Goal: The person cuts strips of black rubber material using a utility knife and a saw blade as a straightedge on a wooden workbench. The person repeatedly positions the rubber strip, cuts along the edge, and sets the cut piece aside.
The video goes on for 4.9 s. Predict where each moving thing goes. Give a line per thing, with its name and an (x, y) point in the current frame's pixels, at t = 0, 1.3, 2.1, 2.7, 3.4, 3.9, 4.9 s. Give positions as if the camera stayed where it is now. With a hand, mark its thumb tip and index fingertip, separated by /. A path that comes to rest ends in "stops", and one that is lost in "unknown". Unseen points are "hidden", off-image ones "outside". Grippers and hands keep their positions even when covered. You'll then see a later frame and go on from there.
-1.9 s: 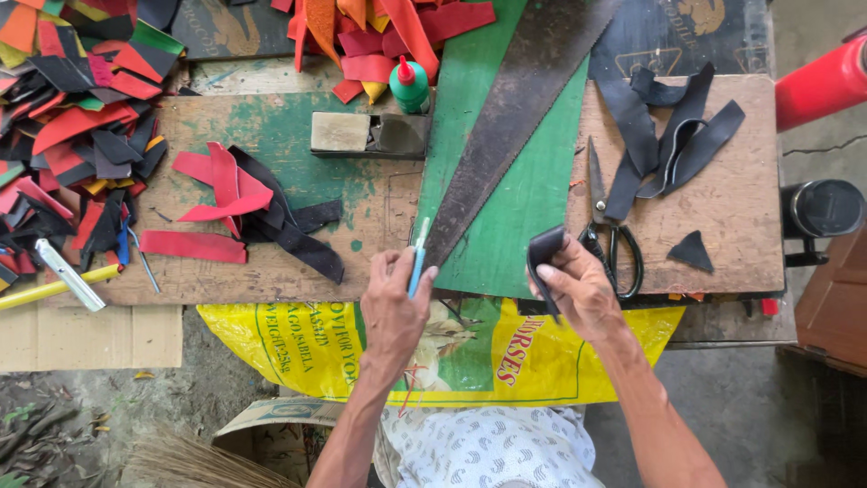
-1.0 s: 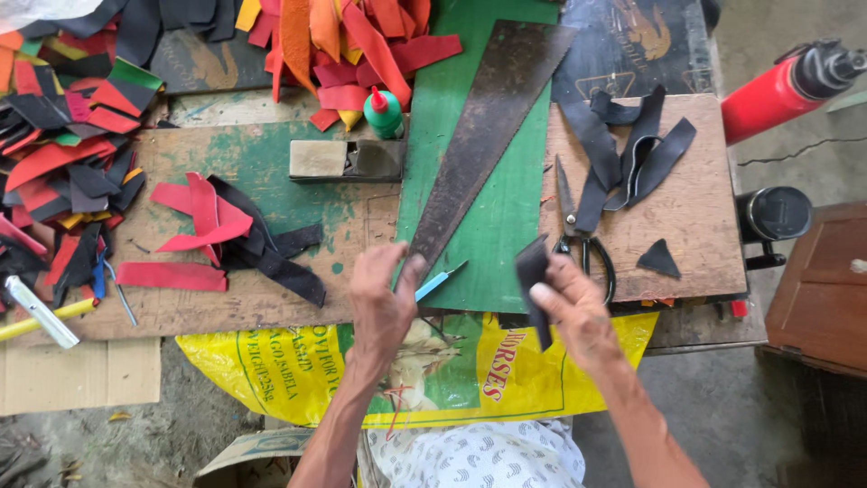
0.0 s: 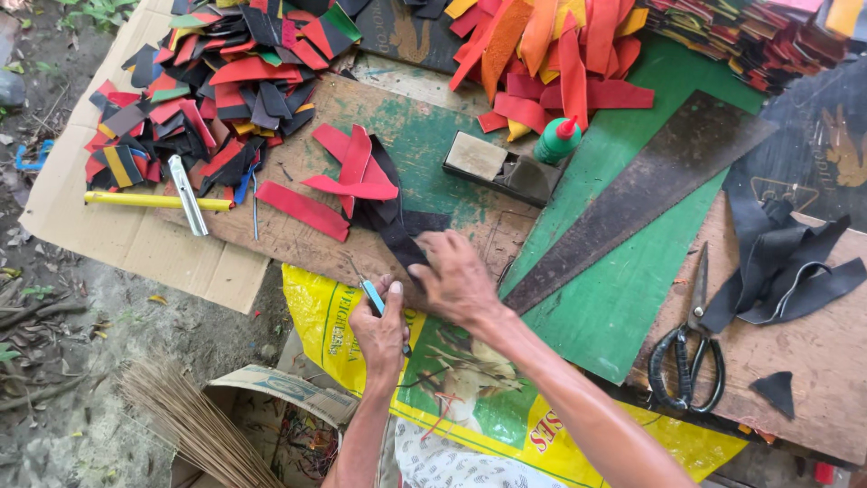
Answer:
light blue utility knife: (375, 300) (481, 273) (460, 248) (458, 264) (481, 374) (474, 398) (492, 376)
rusty saw blade: (645, 191) (651, 210) (646, 195) (634, 209) (633, 235) (630, 260) (631, 246)
black rubber strip: (404, 247) (601, 311) (611, 309) (580, 300) (571, 293) (568, 293) hidden
left hand: (395, 286)/(393, 282) (498, 292)/(483, 296) (490, 253)/(485, 258) (487, 270)/(485, 271) (502, 379)/(511, 379) (503, 396)/(504, 392) (522, 372)/(521, 370)
right hand: (419, 267)/(426, 243) (606, 298)/(642, 270) (499, 370)/(505, 323) (569, 327)/(596, 283) (576, 320)/(592, 281) (616, 326)/(627, 311) (541, 328)/(595, 271)

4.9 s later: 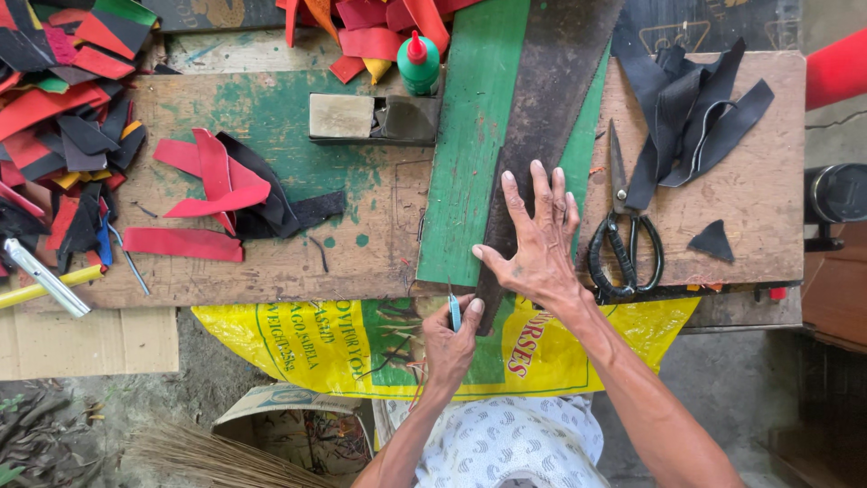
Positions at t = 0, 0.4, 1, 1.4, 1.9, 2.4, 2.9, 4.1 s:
light blue utility knife: (455, 316) (457, 316) (453, 317) (454, 313) (455, 312) (453, 310) (454, 311) (486, 185)
rusty saw blade: (540, 129) (538, 127) (538, 120) (538, 127) (538, 131) (536, 131) (536, 130) (544, 108)
left hand: (480, 301)/(482, 297) (481, 302)/(480, 297) (478, 302)/(480, 297) (480, 301)/(482, 307) (480, 297)/(485, 306) (479, 296)/(484, 304) (479, 295)/(484, 303) (488, 192)/(492, 183)
right hand: (479, 254)/(508, 174) (492, 241)/(504, 177) (494, 204)/(491, 166) (502, 218)/(512, 172) (504, 213)/(511, 167) (497, 232)/(510, 168) (497, 228)/(509, 165) (511, 230)/(511, 158)

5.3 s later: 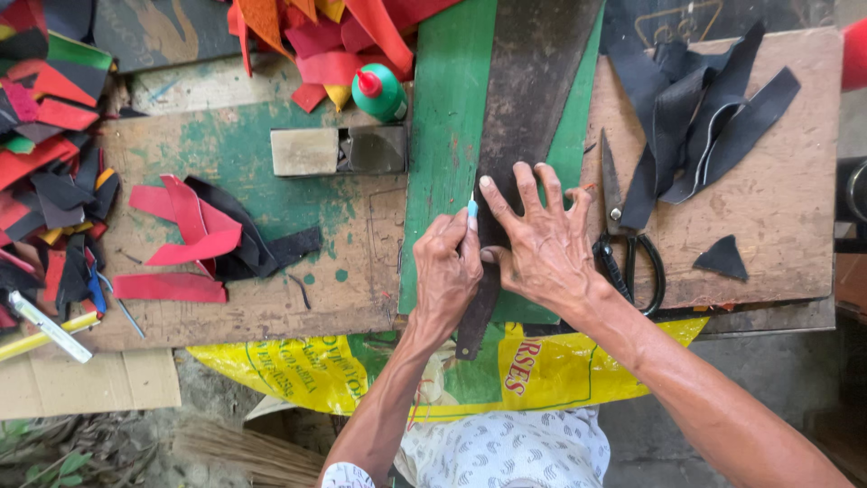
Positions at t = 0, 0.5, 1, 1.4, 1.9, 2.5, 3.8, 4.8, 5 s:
light blue utility knife: (471, 214) (466, 276) (466, 223) (470, 210) (471, 210) (462, 288) (468, 206) (429, 341) (442, 369)
left hand: (471, 219)/(473, 208) (465, 284)/(468, 267) (466, 228)/(466, 212) (472, 213)/(472, 201) (472, 217)/(474, 216) (462, 298)/(467, 281) (469, 213)/(471, 211) (439, 341)/(434, 322) (464, 354)/(442, 326)
right hand: (496, 255)/(487, 182) (491, 256)/(487, 181) (490, 259)/(485, 184) (494, 256)/(485, 182) (497, 255)/(484, 181) (490, 255)/(484, 178) (496, 249)/(482, 176) (479, 262)/(485, 181) (480, 261)/(496, 187)

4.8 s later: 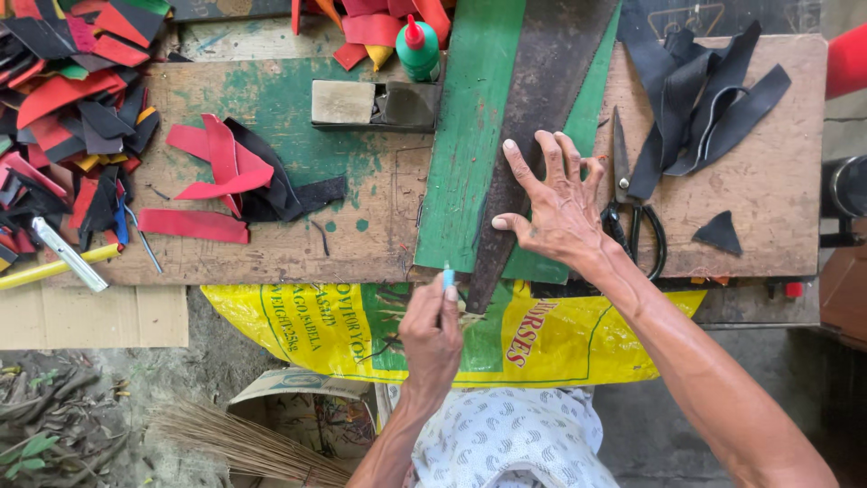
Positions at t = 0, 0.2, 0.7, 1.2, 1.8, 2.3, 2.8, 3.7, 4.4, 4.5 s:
light blue utility knife: (448, 283) (459, 309) (339, 248) (375, 243) (350, 235) (447, 218) (434, 229) stops
rusty saw blade: (542, 111) (545, 114) (491, 84) (525, 78) (508, 70) (528, 74) stops
black rubber strip: hidden hidden (500, 203) (590, 168) (587, 167) (576, 192) (542, 223) (541, 240) (679, 110) (660, 127)
black rubber strip: (314, 195) (314, 195) (314, 195) (314, 195) (314, 195) (314, 195) (314, 195) (314, 195) (299, 187) (294, 183)
left hand: (455, 296)/(451, 277) (477, 309)/(458, 283) (360, 247)/(343, 226) (394, 244)/(383, 229) (372, 233)/(362, 217) (470, 236)/(452, 200) (515, 230)/(507, 221) (487, 232)/(478, 236) (328, 199)/(315, 163) (323, 190)/(315, 161)
right hand: (496, 226)/(507, 146) (497, 224)/(518, 151) (509, 177)/(535, 127) (613, 150)/(650, 95) (513, 246)/(508, 232) (565, 184)/(604, 129) (527, 233)/(562, 165) (532, 239)/(553, 174) (679, 114)/(755, 38) (685, 114)/(758, 40)

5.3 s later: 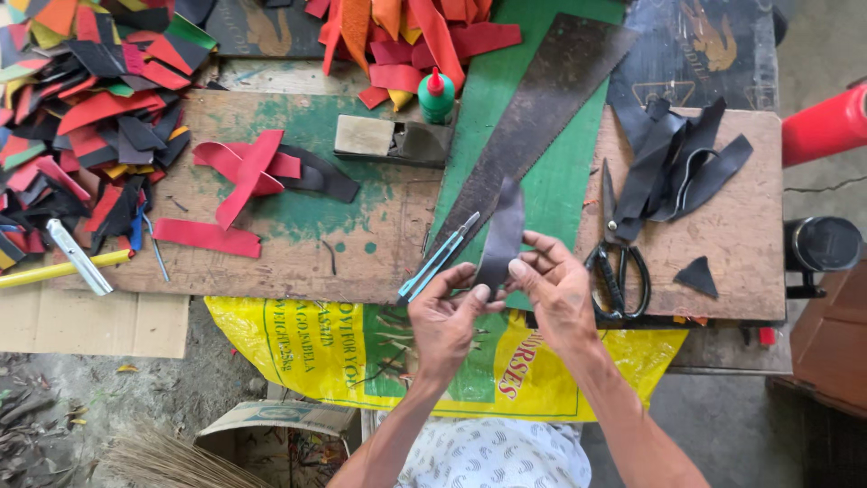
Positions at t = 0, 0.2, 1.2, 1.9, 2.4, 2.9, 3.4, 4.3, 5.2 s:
light blue utility knife: (438, 258) (438, 258) (394, 209) (451, 324) (456, 320) (456, 317) (458, 317) (454, 280) (489, 213)
rusty saw blade: (528, 125) (528, 125) (518, 128) (537, 177) (534, 172) (535, 169) (535, 169) (540, 156) (540, 149)
black rubber strip: (501, 240) (520, 230) (516, 232) (494, 218) hidden hidden hidden hidden hidden
left hand: (483, 284)/(476, 261) (486, 286)/(472, 254) (407, 231)/(411, 221) (470, 333)/(468, 323) (472, 327)/(471, 319) (473, 324)/(471, 320) (474, 325)/(472, 322) (460, 269)/(459, 258) (493, 212)/(485, 197)
right hand: (517, 265)/(518, 236) (531, 254)/(543, 223) (512, 295)/(520, 246) (518, 239)/(533, 199) (506, 230)/(516, 186) (507, 224)/(517, 182) (505, 232)/(510, 185) (501, 262)/(512, 186) (507, 264)/(510, 184)

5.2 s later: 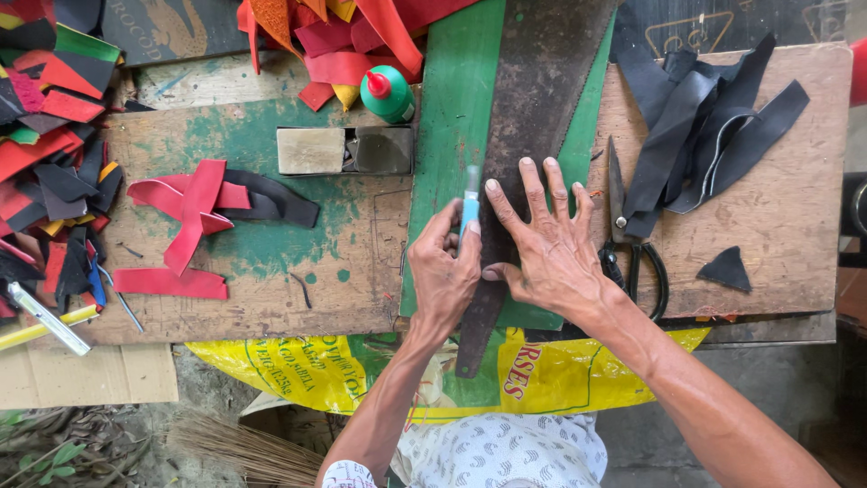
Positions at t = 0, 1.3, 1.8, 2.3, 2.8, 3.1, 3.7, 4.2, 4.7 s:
light blue utility knife: (469, 220) (479, 209) (476, 229) (473, 265) (462, 339) (454, 300) (470, 220) (473, 222) (469, 263)
left hand: (473, 223)/(462, 200) (480, 214)/(481, 211) (478, 241)/(478, 230) (474, 282)/(475, 263) (463, 356)/(463, 334) (452, 311)/(452, 293) (472, 223)/(474, 218) (473, 229)/(475, 223) (470, 275)/(471, 263)

